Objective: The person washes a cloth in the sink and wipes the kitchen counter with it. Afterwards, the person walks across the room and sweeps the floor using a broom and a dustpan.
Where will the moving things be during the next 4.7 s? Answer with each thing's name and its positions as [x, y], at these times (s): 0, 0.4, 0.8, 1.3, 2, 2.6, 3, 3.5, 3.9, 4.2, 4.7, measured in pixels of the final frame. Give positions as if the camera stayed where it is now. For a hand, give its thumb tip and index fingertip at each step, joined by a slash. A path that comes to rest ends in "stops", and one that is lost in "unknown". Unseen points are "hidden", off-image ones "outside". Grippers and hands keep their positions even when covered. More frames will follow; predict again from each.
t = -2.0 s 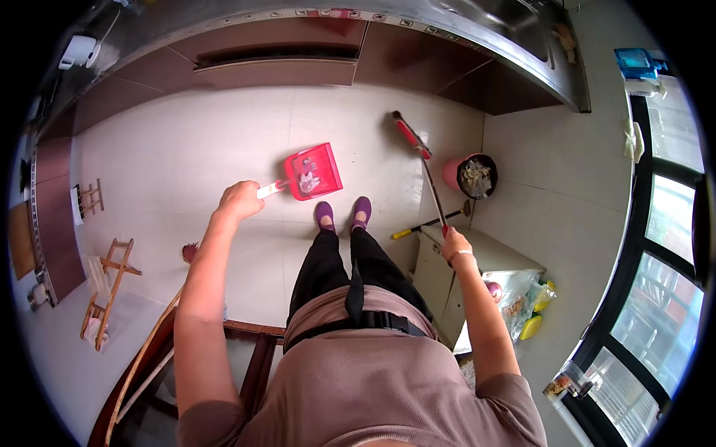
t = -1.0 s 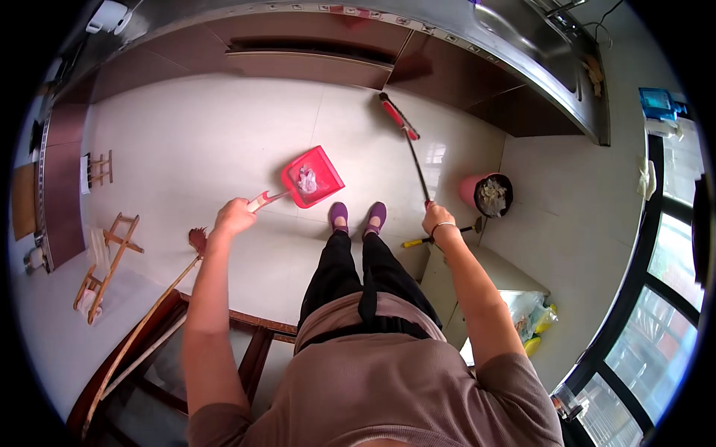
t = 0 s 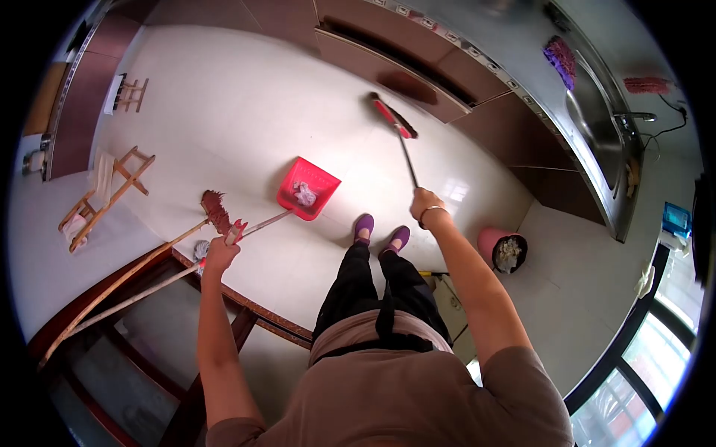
red broom with metal handle: [399, 134] [308, 189] [319, 170] [354, 245] [412, 287] [433, 290] [443, 293] [317, 302] [347, 285] [398, 273] [381, 232]
red long-handled dustpan: [305, 191] [291, 195] [294, 213] [319, 238] [348, 284] [336, 287] [321, 287] [293, 304] [280, 306] [259, 302] [189, 256]
left hand: [236, 248]/[233, 248] [226, 251]/[225, 254] [237, 288]/[235, 287] [247, 296]/[246, 298] [279, 318]/[275, 312] [267, 322]/[264, 317] [252, 324]/[250, 318] [255, 333]/[253, 331] [249, 342]/[248, 340] [241, 356]/[239, 350] [194, 317]/[195, 318]
right hand: [419, 203]/[418, 201] [365, 230]/[363, 225] [374, 236]/[374, 229] [423, 315]/[419, 306] [410, 358]/[411, 351] [423, 371]/[424, 361] [422, 347]/[424, 345] [375, 369]/[374, 358] [391, 360]/[392, 350] [416, 332]/[417, 333] [403, 258]/[405, 262]

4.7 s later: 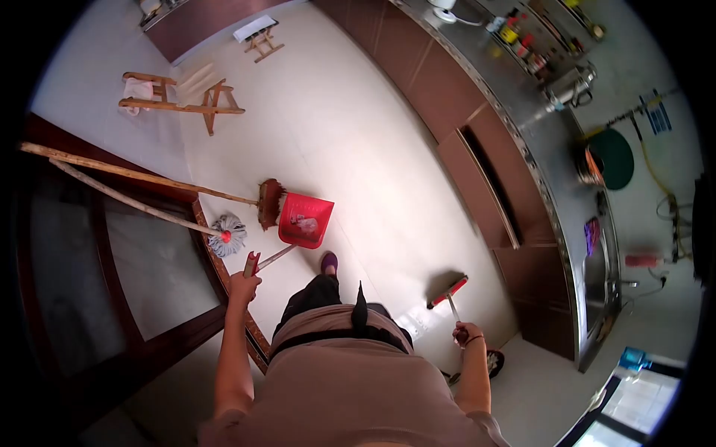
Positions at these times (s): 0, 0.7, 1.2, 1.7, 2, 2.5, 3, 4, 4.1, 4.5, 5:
red broom with metal handle: [450, 298] [441, 162] [355, 54] [329, 7] outside outside [304, 1] [204, 13] [202, 17] [224, 12] outside
red long-handled dustpan: [303, 222] [282, 122] [281, 100] [267, 63] [260, 40] [260, 18] [253, 16] [221, 19] stops
left hand: [258, 279]/[256, 281] [251, 170]/[249, 168] [260, 132]/[257, 135] [252, 78]/[250, 84] [257, 46]/[254, 53] [262, 2]/[260, 8] [252, 9]/[252, 16] [231, 1]/[231, 6] [230, 2]/[230, 6] [228, 9]/[229, 11] [229, 13]/[230, 16]
right hand: [457, 323]/[457, 326] [447, 184]/[450, 182] [380, 74]/[381, 71] [363, 13]/[364, 13] outside outside outside outside [230, 1]/[231, 1] outside outside

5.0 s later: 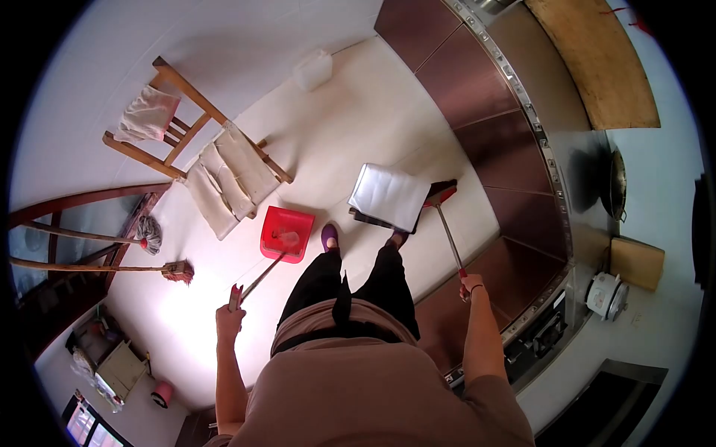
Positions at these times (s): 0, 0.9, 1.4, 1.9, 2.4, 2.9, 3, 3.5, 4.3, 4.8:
red broom with metal handle: [442, 217] [447, 199] [398, 70] [445, 147] [439, 148] [415, 97] [430, 115] [453, 230] [472, 233] [497, 252]
red long-handled dustpan: [286, 236] [291, 231] [318, 202] [328, 185] [326, 190] [337, 190] [336, 191] [336, 224] [419, 257] [465, 245]
left hand: [242, 311]/[242, 308] [249, 305]/[248, 299] [263, 299]/[261, 293] [263, 272]/[263, 267] [263, 272]/[262, 268] [266, 269]/[264, 268] [263, 268]/[262, 267] [250, 279]/[248, 277] [342, 275]/[338, 272] [418, 254]/[411, 247]
right hand: [463, 278]/[461, 282] [474, 276]/[468, 278] [423, 128]/[421, 134] [462, 225]/[458, 230] [453, 252]/[449, 248] [434, 156]/[433, 158] [446, 181]/[443, 183] [434, 293]/[428, 294] [439, 302]/[436, 300] [463, 299]/[460, 294]

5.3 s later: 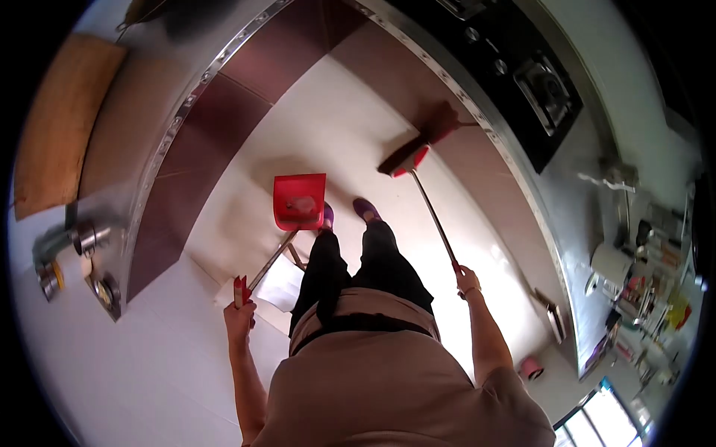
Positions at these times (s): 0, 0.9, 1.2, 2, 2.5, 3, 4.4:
red broom with metal handle: [417, 181] [341, 235] [403, 254] [478, 296] [450, 221] [499, 278] [499, 335]
red long-handled dustpan: [299, 205] [295, 229] [327, 243] [403, 229] [404, 240] [448, 257] [493, 280]
left hand: [253, 305]/[252, 304] [219, 308]/[215, 305] [245, 316]/[242, 312] [298, 263]/[294, 258] [325, 274]/[322, 267] [399, 288]/[390, 285] [478, 285]/[474, 274]
right hand: [457, 266]/[457, 269] [375, 293]/[374, 293] [422, 327]/[419, 321] [456, 367]/[455, 364] [449, 285]/[445, 283] [482, 337]/[480, 333] [477, 377]/[473, 378]

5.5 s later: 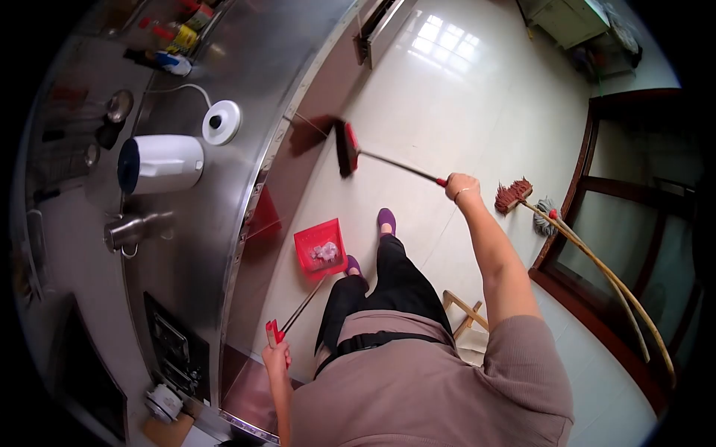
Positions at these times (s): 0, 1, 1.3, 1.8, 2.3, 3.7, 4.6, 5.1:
red broom with metal handle: [374, 156] [390, 348] [348, 372] [395, 341] [420, 345] [414, 421] outside [343, 439]
red long-handled dustpan: [320, 251] [375, 207] [376, 237] [380, 266] [382, 288] [418, 361] [368, 401] [367, 402]
left hand: [286, 343]/[284, 337] [285, 233]/[281, 232] [289, 244]/[290, 237] [286, 264]/[287, 256] [302, 276]/[306, 267] [369, 357]/[374, 346] [319, 415]/[323, 407] [318, 408]/[322, 400]
right hand: [450, 184]/[452, 187] [335, 393]/[334, 397] [317, 390]/[314, 391] [352, 363]/[352, 363] [355, 387]/[361, 382] [358, 445]/[361, 442] outside/[313, 446] outside/[295, 446]

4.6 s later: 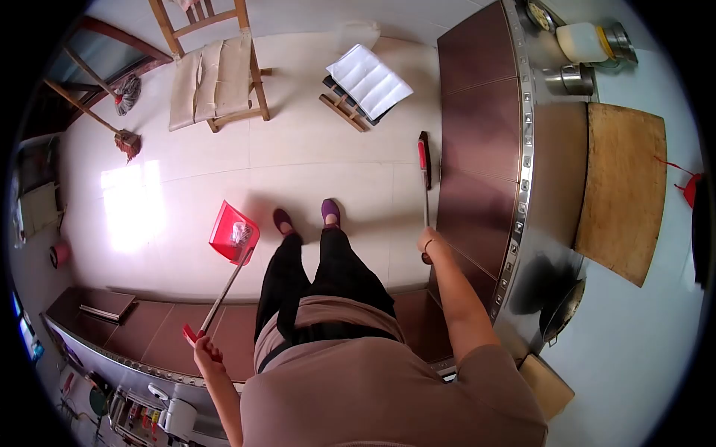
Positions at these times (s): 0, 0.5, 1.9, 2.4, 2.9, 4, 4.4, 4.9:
red broom with metal handle: [426, 182] [396, 195] [456, 154] [443, 147] [458, 159] [369, 210] [353, 216] [304, 236]
red long-handled dustpan: [235, 235] [236, 236] [313, 229] [306, 242] [312, 247] [262, 273] [244, 283] [236, 293]
left hand: [205, 337]/[201, 331] [211, 331]/[208, 324] [295, 311]/[290, 305] [298, 318]/[294, 314] [314, 335]/[309, 330] [282, 351]/[279, 345] [268, 351]/[266, 346] [259, 346]/[257, 342]
right hand: [424, 244]/[427, 244] [424, 286]/[425, 279] [493, 246]/[493, 234] [488, 232]/[486, 221] [488, 226]/[488, 219] [414, 264]/[414, 259] [429, 284]/[426, 274] [354, 278]/[353, 278]

